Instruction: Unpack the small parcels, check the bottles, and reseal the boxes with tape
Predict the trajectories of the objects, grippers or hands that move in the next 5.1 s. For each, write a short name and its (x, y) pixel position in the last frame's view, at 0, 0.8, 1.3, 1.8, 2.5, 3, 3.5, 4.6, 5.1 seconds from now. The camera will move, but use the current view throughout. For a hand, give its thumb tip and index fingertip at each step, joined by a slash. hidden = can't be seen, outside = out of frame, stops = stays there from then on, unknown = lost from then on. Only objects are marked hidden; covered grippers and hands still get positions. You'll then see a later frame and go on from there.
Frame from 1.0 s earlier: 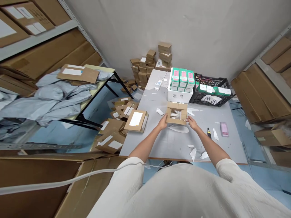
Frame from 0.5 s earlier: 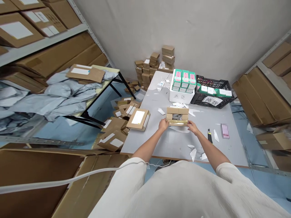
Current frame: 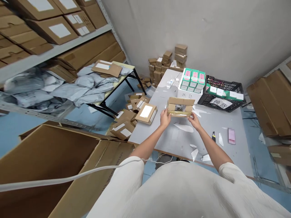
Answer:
opened cardboard box: (180, 108) (139, 100) (123, 111) stops
small taped parcel with white label: (146, 113) (146, 113) (147, 114) (154, 115) (181, 125) (185, 127) stops
left hand: (170, 114)/(168, 108) (117, 111)/(111, 106) (131, 117)/(132, 112) unknown
right hand: (187, 117)/(189, 112) (132, 106)/(138, 96) (145, 115)/(147, 111) (149, 123)/(154, 117) (178, 133)/(182, 128) (190, 133)/(192, 127) (190, 125)/(190, 120) (194, 128)/(197, 125) (193, 132)/(197, 124)

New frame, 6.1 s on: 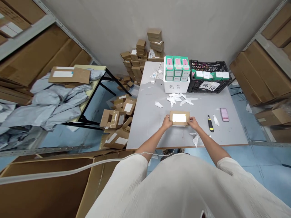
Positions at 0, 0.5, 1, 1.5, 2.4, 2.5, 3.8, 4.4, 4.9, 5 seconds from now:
small taped parcel with white label: (180, 119) (181, 114) (181, 115) (181, 116) (165, 115) (163, 115) (187, 114) (181, 117) (183, 117) (183, 116)
left hand: (172, 122)/(170, 116) (174, 114)/(170, 108) (172, 115)/(171, 112) (174, 120)/(173, 116) (159, 118)/(159, 112) (157, 118)/(158, 113) (186, 118)/(186, 114) (174, 119)/(171, 113) (175, 121)/(176, 115) (177, 123)/(180, 118)
right hand: (188, 122)/(189, 118) (188, 113)/(192, 109) (190, 115)/(191, 113) (189, 117)/(189, 115) (170, 118)/(171, 113) (169, 118)/(170, 113) (197, 116)/(194, 113) (186, 121)/(186, 117) (192, 121)/(191, 119) (199, 121)/(198, 118)

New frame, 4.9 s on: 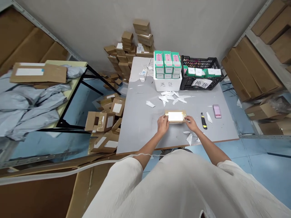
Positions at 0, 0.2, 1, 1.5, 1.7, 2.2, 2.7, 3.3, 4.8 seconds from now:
black and yellow utility knife: (204, 121) (204, 121) (203, 119) (190, 112) (179, 114) (176, 116) (175, 116) (177, 115) (197, 119)
left hand: (168, 121)/(168, 116) (170, 123)/(173, 118) (174, 126)/(175, 118) (172, 127)/(174, 120) (170, 129)/(173, 120) (169, 129)/(172, 121) (169, 130)/(172, 121) (169, 129)/(171, 121) (182, 122)/(182, 116)
right hand: (185, 121)/(184, 118) (192, 120)/(192, 117) (204, 123)/(205, 120) (192, 112)/(190, 112) (181, 116)/(179, 114) (175, 118)/(175, 118) (174, 117)/(174, 117) (177, 117)/(177, 117) (200, 120)/(198, 120)

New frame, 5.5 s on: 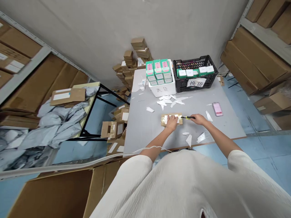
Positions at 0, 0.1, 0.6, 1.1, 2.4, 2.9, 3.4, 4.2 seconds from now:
small taped parcel with white label: (172, 120) (171, 120) (172, 120) (171, 118) (171, 119) (171, 120) (170, 122) (168, 126)
black and yellow utility knife: (190, 117) (189, 117) (189, 121) (190, 120) (192, 114) (177, 113) (177, 117) (183, 118)
left hand: (176, 125)/(178, 119) (176, 125)/(178, 119) (176, 124)/(177, 119) (174, 119)/(176, 113) (173, 120)/(175, 112) (172, 125)/(172, 119) (165, 124)/(166, 121) (169, 136)/(172, 122)
right hand: (191, 119)/(190, 119) (191, 118)/(190, 118) (188, 122)/(190, 124) (192, 120)/(191, 121) (194, 117)/(193, 112) (178, 116)/(178, 113) (177, 120)/(178, 118) (182, 121)/(183, 120)

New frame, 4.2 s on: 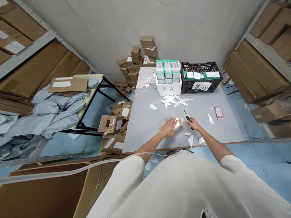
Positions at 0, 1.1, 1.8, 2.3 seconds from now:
small taped parcel with white label: (173, 125) (169, 121) stops
left hand: (173, 134)/(177, 121) (174, 127)/(177, 121) (173, 121)/(177, 115) (174, 120)/(176, 116)

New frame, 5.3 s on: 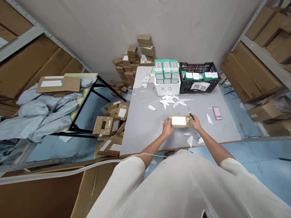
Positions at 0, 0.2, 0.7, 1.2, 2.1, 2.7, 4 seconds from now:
black and yellow utility knife: hidden (187, 116) (179, 120) (178, 120) (187, 120) (198, 120) (192, 119)
left hand: (172, 125)/(172, 118) (171, 129)/(175, 123) (170, 130)/(175, 123) (170, 131)/(174, 124) (171, 130)/(175, 123) (172, 129)/(176, 122) (178, 125)/(180, 120)

